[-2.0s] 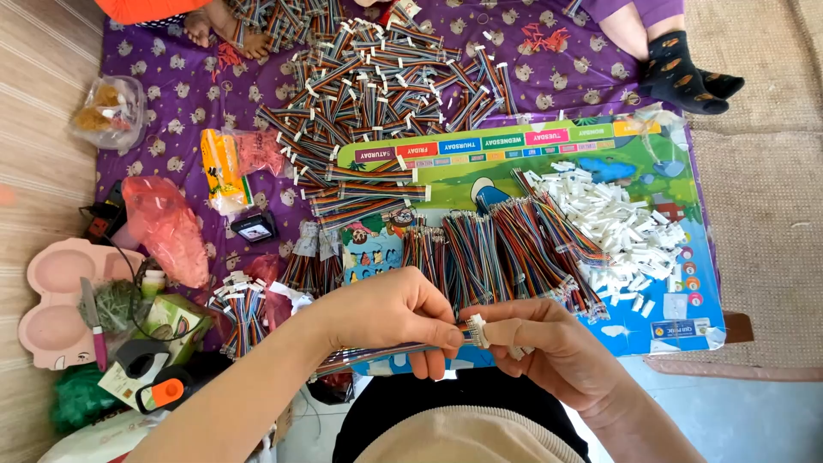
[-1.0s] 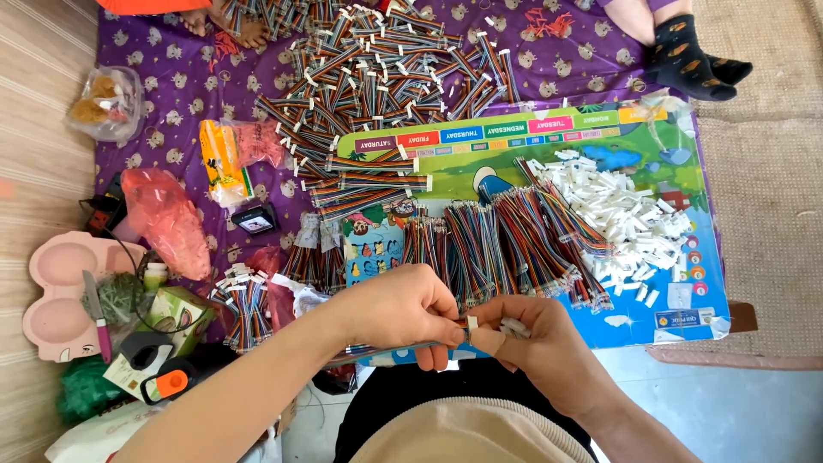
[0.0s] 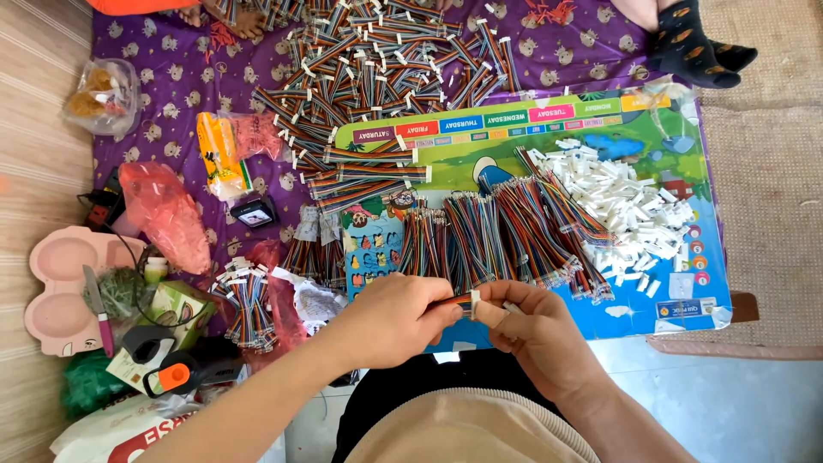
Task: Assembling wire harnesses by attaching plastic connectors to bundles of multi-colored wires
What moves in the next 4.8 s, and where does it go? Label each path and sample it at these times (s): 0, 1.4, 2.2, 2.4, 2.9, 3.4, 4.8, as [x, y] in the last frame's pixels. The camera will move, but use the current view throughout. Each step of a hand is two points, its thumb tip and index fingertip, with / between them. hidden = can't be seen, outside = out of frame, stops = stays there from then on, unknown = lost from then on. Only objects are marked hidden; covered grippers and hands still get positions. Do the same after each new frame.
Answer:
multi-colored wire bundle: hidden [483, 259] [458, 315] [461, 323] [473, 336] [463, 329] [416, 325]
left hand: [459, 311]/[435, 332] [468, 319]/[465, 277] [484, 260]/[494, 267] [490, 276]/[496, 291] [505, 290]/[509, 301] [502, 285]/[499, 305] [466, 289]/[474, 289]
right hand: [479, 307]/[476, 300] [494, 318]/[522, 333] [506, 265]/[519, 313] [512, 258]/[487, 250] [514, 257]/[492, 254] [505, 246]/[518, 288] [502, 283]/[485, 255]

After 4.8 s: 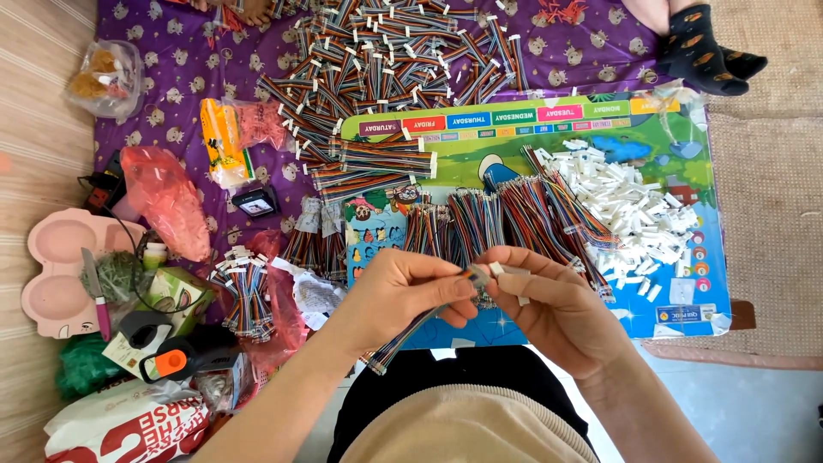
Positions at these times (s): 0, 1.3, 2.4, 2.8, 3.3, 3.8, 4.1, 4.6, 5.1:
multi-colored wire bundle: [418, 322] [397, 329] [394, 329] [391, 336] [391, 337] [390, 343] [392, 346] [387, 349] [468, 309]
white plastic connector: [496, 270] [491, 312] [490, 321] [489, 318] [488, 320] [486, 317] [484, 315] [485, 316] [482, 310]
left hand: [469, 288]/[477, 288] [468, 324]/[462, 339] [471, 330]/[458, 348] [470, 334]/[457, 352] [471, 333]/[455, 350] [472, 332]/[451, 350] [471, 334]/[456, 349] [478, 334]/[470, 347] [469, 321]/[454, 341]
right hand: [504, 283]/[488, 254] [501, 315]/[488, 304] [501, 327]/[486, 311] [498, 322]/[486, 305] [498, 323]/[486, 310] [498, 323]/[487, 310] [493, 327]/[488, 313] [491, 328]/[486, 317] [485, 319]/[481, 309]

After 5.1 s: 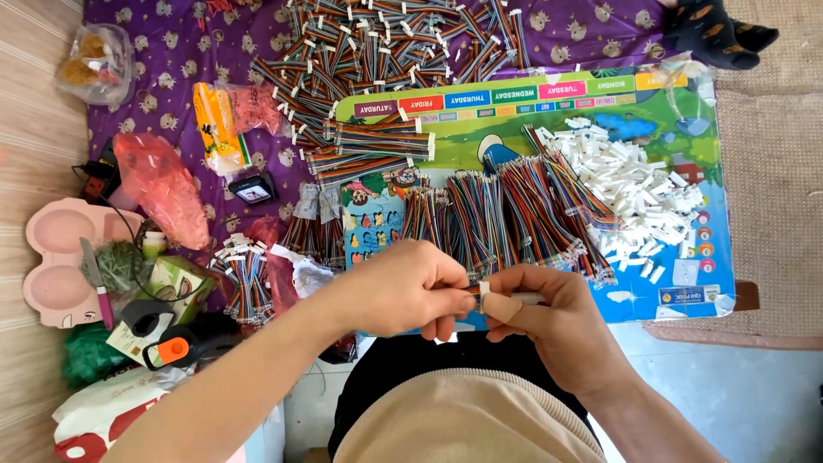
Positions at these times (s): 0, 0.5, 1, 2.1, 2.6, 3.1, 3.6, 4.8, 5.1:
multi-colored wire bundle: [468, 292] [455, 284] [456, 280] [383, 107] stops
multi-colored wire bundle: hidden hidden hidden hidden hidden [468, 238] [474, 220] [486, 224] [486, 228]
white plastic connector: [484, 293] [477, 288] [477, 287] [428, 113] stops
left hand: [470, 305]/[455, 325] [467, 299]/[446, 323] [469, 292]/[442, 311] [463, 286]/[455, 276] [470, 262]/[471, 270] [469, 270]/[468, 276] [478, 286]/[496, 282] [502, 280]/[513, 280] [504, 272]/[514, 261]
right hand: [486, 303]/[482, 293] [481, 293]/[476, 287] [480, 292]/[477, 289] [491, 260]/[499, 254] [490, 269]/[496, 262] [483, 269]/[477, 272] [476, 289]/[467, 307] [498, 286]/[487, 295] [489, 290]/[486, 301]

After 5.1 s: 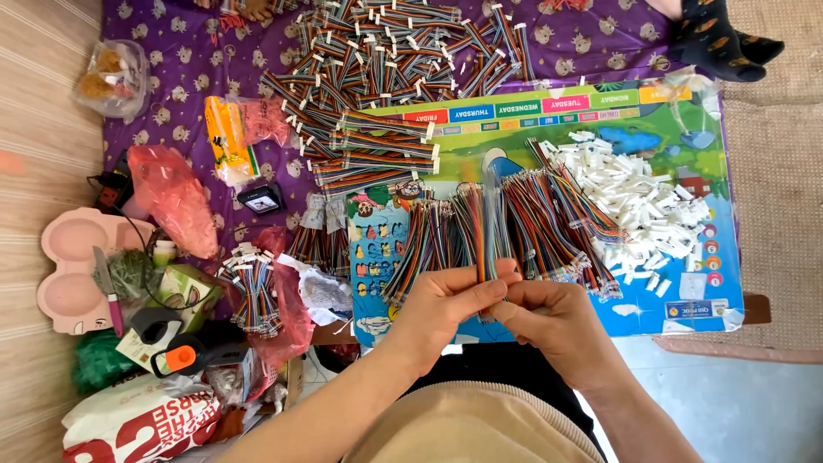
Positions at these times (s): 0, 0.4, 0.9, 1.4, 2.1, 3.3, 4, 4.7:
multi-colored wire bundle: [486, 242] [478, 236] [465, 260] [463, 319] [455, 328] [444, 331] [441, 329] [429, 299]
left hand: [504, 287]/[514, 275] [496, 262]/[509, 267] [456, 206]/[471, 197] [508, 277]/[503, 296] [497, 292]/[502, 287] [485, 296]/[490, 293] [477, 289]/[480, 289] [472, 263]/[480, 265]
right hand: [490, 304]/[487, 314] [498, 308]/[501, 324] [488, 329]/[510, 355] [511, 247]/[486, 250] [507, 248]/[488, 252] [499, 247]/[473, 278] [500, 254]/[479, 278] [516, 234]/[481, 228]

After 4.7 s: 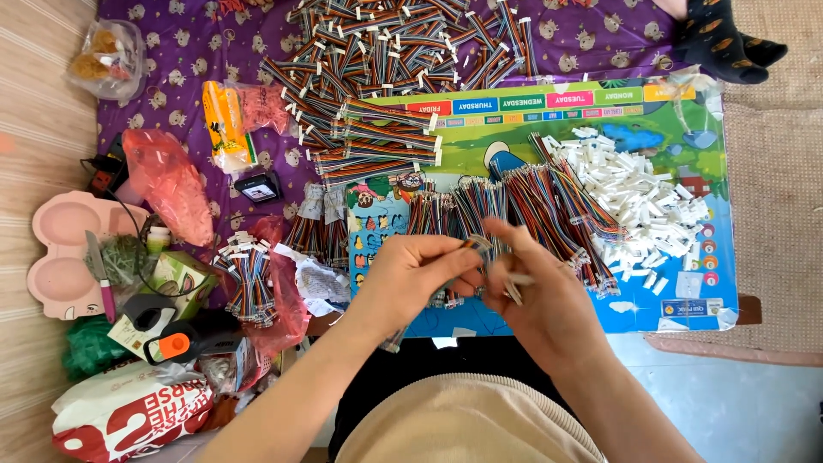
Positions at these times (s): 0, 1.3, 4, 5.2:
multi-colored wire bundle: [431, 293] [419, 334] hidden [432, 286]
white plastic connector: hidden [481, 293] hidden [529, 263]
left hand: [475, 258]/[483, 261] [487, 329]/[490, 337] [523, 308]/[519, 319] [522, 286]/[508, 299]
right hand: [520, 231]/[484, 224] [492, 306]/[474, 285] [538, 274]/[537, 262] [544, 266]/[523, 246]

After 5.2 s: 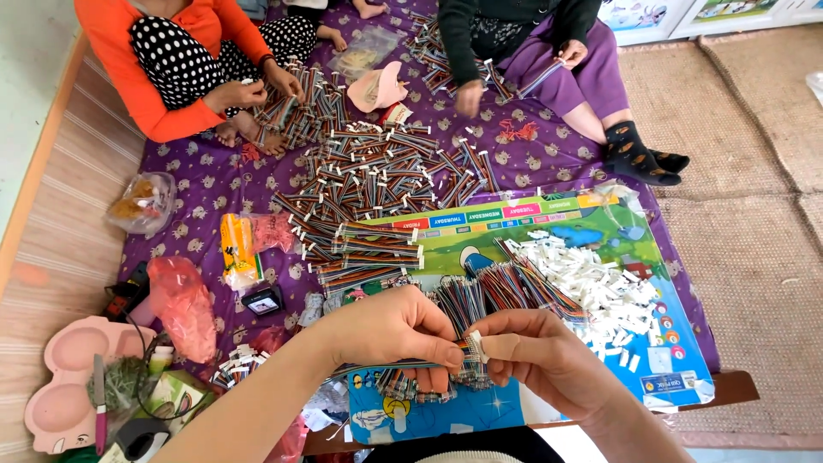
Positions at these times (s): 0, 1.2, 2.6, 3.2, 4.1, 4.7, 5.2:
multi-colored wire bundle: [399, 365] [389, 376] [442, 364] [460, 353] [450, 352] [446, 347] [446, 359]
left hand: [462, 359]/[457, 372] [459, 369]/[451, 381] [457, 341]/[444, 362] [458, 356]/[450, 373] [458, 363]/[439, 383] [453, 358]/[435, 377] [449, 363]/[435, 374]
right hand: [488, 346]/[471, 332] [466, 358]/[462, 355] [473, 354]/[469, 350] [478, 353]/[474, 352] [466, 352]/[463, 352] [465, 347]/[462, 345] [467, 357]/[464, 354]

